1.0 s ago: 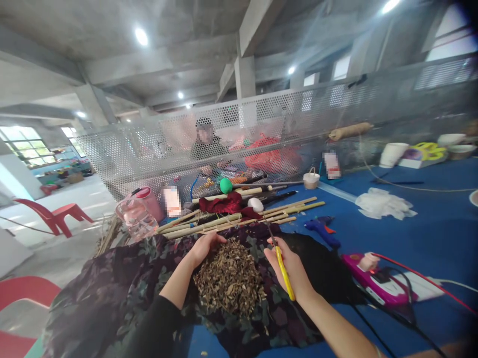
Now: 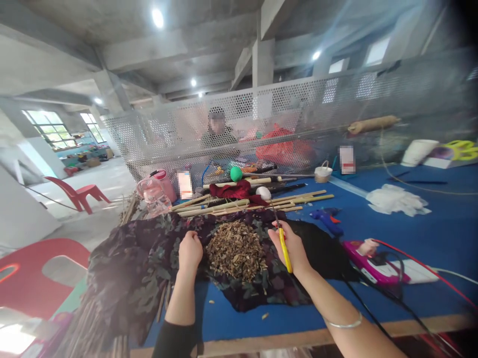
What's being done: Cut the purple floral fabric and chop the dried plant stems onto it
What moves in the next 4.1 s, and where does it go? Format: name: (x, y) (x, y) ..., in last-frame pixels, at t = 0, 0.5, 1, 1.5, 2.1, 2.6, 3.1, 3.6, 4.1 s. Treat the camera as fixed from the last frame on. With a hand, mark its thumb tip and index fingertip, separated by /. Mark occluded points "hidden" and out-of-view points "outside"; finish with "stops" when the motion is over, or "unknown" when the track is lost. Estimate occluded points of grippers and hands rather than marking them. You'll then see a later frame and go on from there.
scissors with yellow and red handles: (282, 237) (278, 236) (271, 235) (245, 226) (251, 224) (250, 242) (246, 253) stops
short dried plant stem: hidden hidden (217, 228) (230, 232) (233, 233) (229, 236) stops
left hand: (195, 236)/(198, 235) (198, 240)/(198, 237) (216, 224)/(213, 223) (230, 232)/(226, 232) (231, 235)/(235, 238) (228, 233)/(231, 239) (232, 236)/(236, 241) stops
right hand: (270, 229)/(272, 225) (268, 230)/(270, 225) (259, 232)/(262, 225) (232, 232)/(232, 223) (235, 230)/(238, 218) (236, 249)/(243, 229) (233, 264)/(241, 235) (235, 261)/(242, 246) (235, 262)/(243, 240)

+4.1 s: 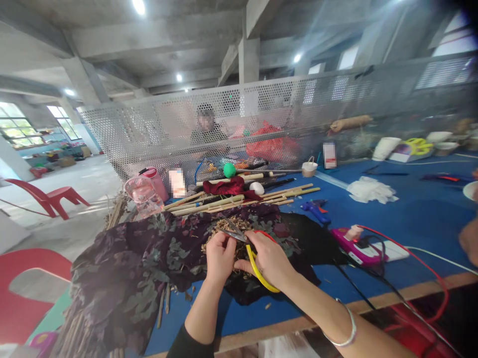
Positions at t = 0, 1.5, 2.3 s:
scissors with yellow and red handles: (249, 249) (275, 253) (254, 253)
right hand: (238, 259)/(243, 236) (264, 257)/(267, 244) (242, 258)/(250, 247)

